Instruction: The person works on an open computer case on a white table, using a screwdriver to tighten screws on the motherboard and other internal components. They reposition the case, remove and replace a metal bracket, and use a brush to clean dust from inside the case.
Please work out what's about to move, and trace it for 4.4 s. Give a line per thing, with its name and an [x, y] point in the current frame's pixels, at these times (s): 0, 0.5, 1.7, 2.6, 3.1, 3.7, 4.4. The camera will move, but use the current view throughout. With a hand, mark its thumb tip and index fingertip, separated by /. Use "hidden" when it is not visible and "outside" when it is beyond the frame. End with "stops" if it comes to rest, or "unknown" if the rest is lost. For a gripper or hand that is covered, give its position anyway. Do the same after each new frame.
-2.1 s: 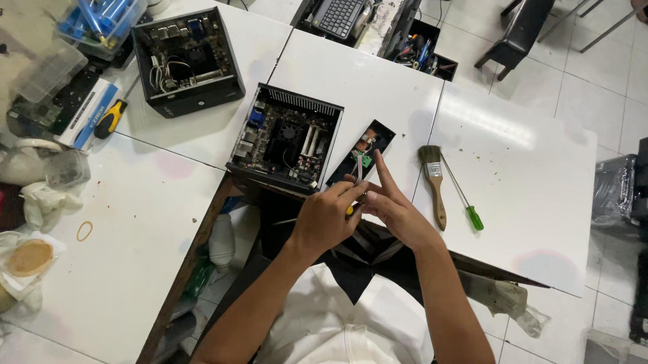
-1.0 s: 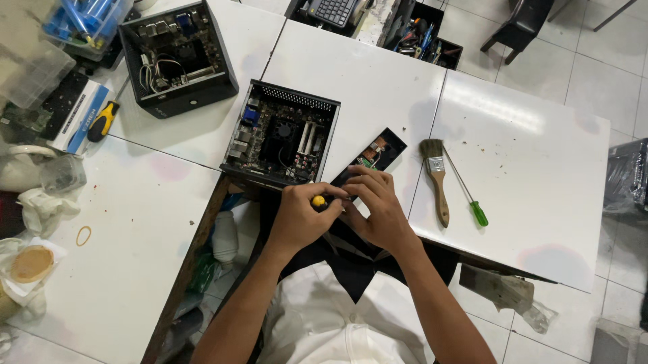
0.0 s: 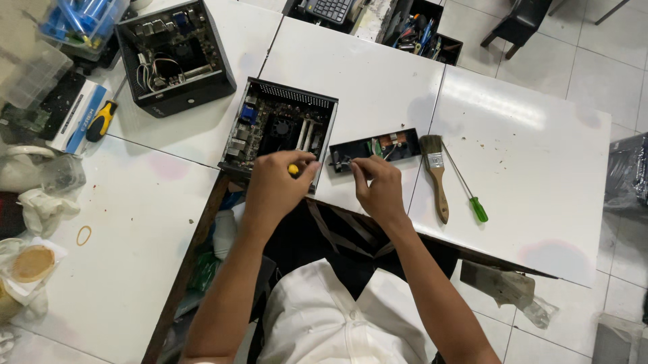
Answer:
black front panel with small circuit boards and wires: [375, 150] [389, 144] [383, 137] [382, 136] [382, 126] [385, 124] [382, 134]
long yellow and black screwdriver: [293, 170] [258, 172] [262, 167] [259, 161] stops
left hand: [317, 164]/[317, 160] [312, 154]/[314, 142] [315, 153]/[322, 142] [315, 153]/[312, 156] [315, 146]/[315, 147] [315, 146]/[317, 147] [319, 150]/[319, 147]
right hand: [352, 163]/[350, 165] [345, 153]/[342, 154] [331, 154]/[328, 152] [328, 164]/[326, 161] [332, 159]/[328, 152] [330, 154]/[330, 153] [329, 154]/[329, 155]

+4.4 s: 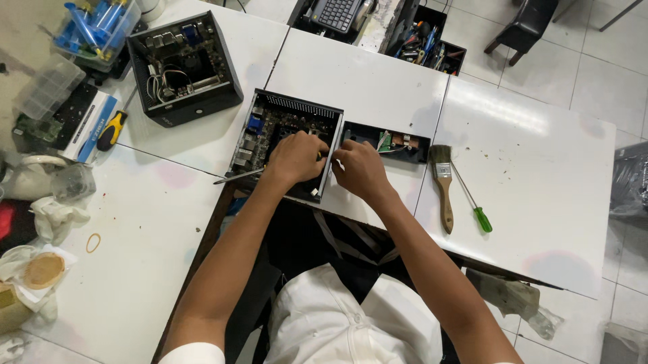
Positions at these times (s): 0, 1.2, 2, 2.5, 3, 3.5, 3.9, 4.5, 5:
black front panel with small circuit boards and wires: [386, 143] [381, 153] [377, 155] [373, 130] [362, 153] [341, 162] stops
long yellow and black screwdriver: [265, 169] [251, 176] [266, 164] [266, 164] [242, 165] [227, 152] [227, 157] [225, 149] [223, 149]
left hand: [324, 159]/[324, 156] [307, 160]/[307, 150] [320, 164]/[319, 162] [322, 165]/[319, 161] [304, 153]/[303, 151] [278, 142]/[276, 138] [274, 143]/[272, 136] stops
right hand: [333, 162]/[333, 163] [353, 157]/[348, 153] [386, 187]/[417, 147] [380, 129]/[400, 92] [364, 113]/[377, 116] [340, 132]/[351, 125] [341, 133]/[350, 122] [337, 140]/[349, 115] [341, 134]/[352, 117]

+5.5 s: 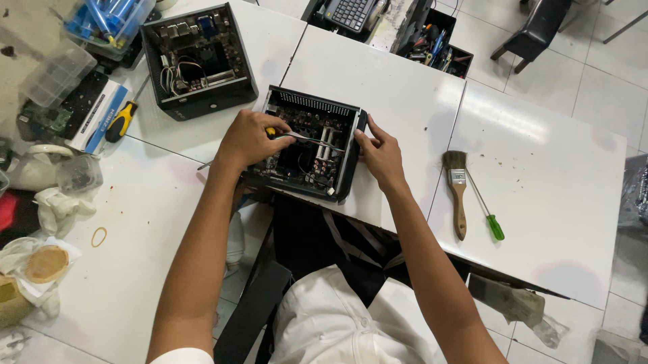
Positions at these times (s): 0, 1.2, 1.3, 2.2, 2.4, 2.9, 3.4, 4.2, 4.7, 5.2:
open black computer case with motherboard: [302, 143] [302, 143] [302, 143] [302, 143] [302, 143] [305, 142] [340, 186] [359, 204] [359, 182] [361, 181]
black front panel with small circuit boards and wires: [352, 156] [355, 148] [355, 148] [352, 147] [352, 146] [355, 144] [369, 137] [369, 154] [365, 132] [369, 132]
long yellow and black screwdriver: [240, 147] [240, 149] [240, 148] [240, 147] [240, 147] [244, 155] [306, 208] [285, 147] [288, 120] [276, 135]
left hand: [294, 137]/[291, 131] [290, 140]/[290, 134] [289, 139]/[289, 133] [288, 135]/[288, 130] [289, 137]/[285, 132] [290, 144]/[288, 140] [350, 198]/[348, 191] [336, 153]/[333, 149] [332, 127]/[332, 131] [330, 137]/[335, 117]
right hand: [354, 130]/[366, 116] [355, 125]/[366, 108] [355, 125]/[366, 108] [356, 124]/[364, 111] [354, 128]/[363, 112] [347, 152]/[364, 113] [375, 153]/[363, 126] [393, 168]/[387, 155] [392, 144]/[384, 130] [393, 143]/[397, 120]

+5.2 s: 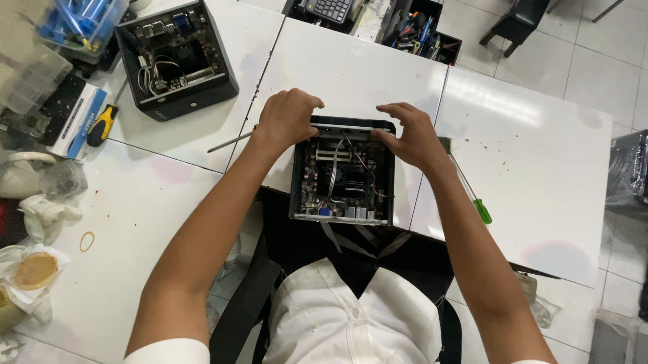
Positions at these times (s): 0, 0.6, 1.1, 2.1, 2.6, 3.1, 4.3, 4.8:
long yellow and black screwdriver: [256, 130] [460, 105] [547, 139] [540, 156] [536, 158] [524, 162] [439, 193] [427, 182]
left hand: [311, 129]/[315, 109] [517, 36]/[502, 48] [404, 122]/[397, 106] [397, 117]/[402, 117] [397, 112]/[405, 117] [395, 118]/[407, 122] [337, 165]/[325, 143] [271, 144]/[268, 140]
right hand: [374, 132]/[376, 108] [434, 111]/[438, 119] [531, 139]/[538, 129] [526, 157]/[531, 147] [522, 160]/[528, 150] [510, 162]/[516, 152] [428, 201]/[438, 186] [420, 185]/[432, 174]

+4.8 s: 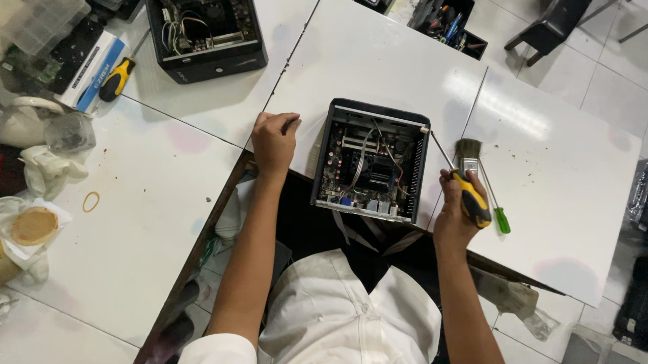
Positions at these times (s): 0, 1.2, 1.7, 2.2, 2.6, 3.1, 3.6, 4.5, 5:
long yellow and black screwdriver: [461, 180] [437, 71] [439, 32] [436, 35] [441, 65] [441, 98] [450, 107] [440, 91] [552, 88]
left hand: [299, 120]/[298, 116] [300, 116]/[298, 113] [298, 114]/[297, 113] [298, 116]/[296, 114] [297, 117]/[296, 114] [298, 117]/[296, 115] [298, 118]/[298, 116] [300, 117]/[299, 113] [310, 110]/[294, 92]
right hand: [452, 183]/[467, 173] [428, 65]/[432, 59] [425, 50]/[434, 26] [429, 51]/[432, 30] [429, 64]/[436, 61] [425, 92]/[435, 88] [433, 104]/[442, 98] [426, 94]/[431, 81] [539, 88]/[552, 72]

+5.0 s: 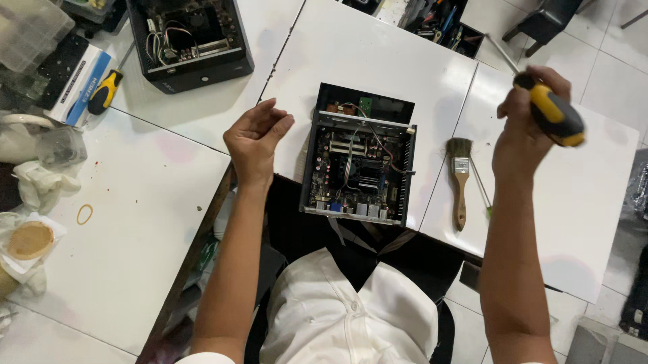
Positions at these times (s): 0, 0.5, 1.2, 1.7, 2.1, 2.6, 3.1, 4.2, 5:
long yellow and black screwdriver: [533, 91] [471, 245] [466, 259] [453, 251] [437, 214] [405, 233] [413, 231] [455, 126] [446, 125]
tiny metal screw: hidden [370, 185] [370, 189] [367, 200] [359, 186] [356, 191] [391, 181] hidden hidden
left hand: [292, 119]/[276, 102] [359, 179]/[358, 143] [370, 198]/[367, 159] [366, 209]/[363, 174] [360, 194]/[351, 157] [353, 193]/[347, 155] [386, 190]/[383, 148] [366, 137]/[361, 107] [365, 138]/[361, 117]
right hand: [520, 91]/[532, 75] [493, 271]/[475, 235] [485, 290]/[468, 251] [467, 272]/[445, 241] [457, 222]/[466, 209] [421, 243]/[414, 228] [421, 242]/[415, 225] [444, 145]/[454, 130] [441, 140]/[454, 126]

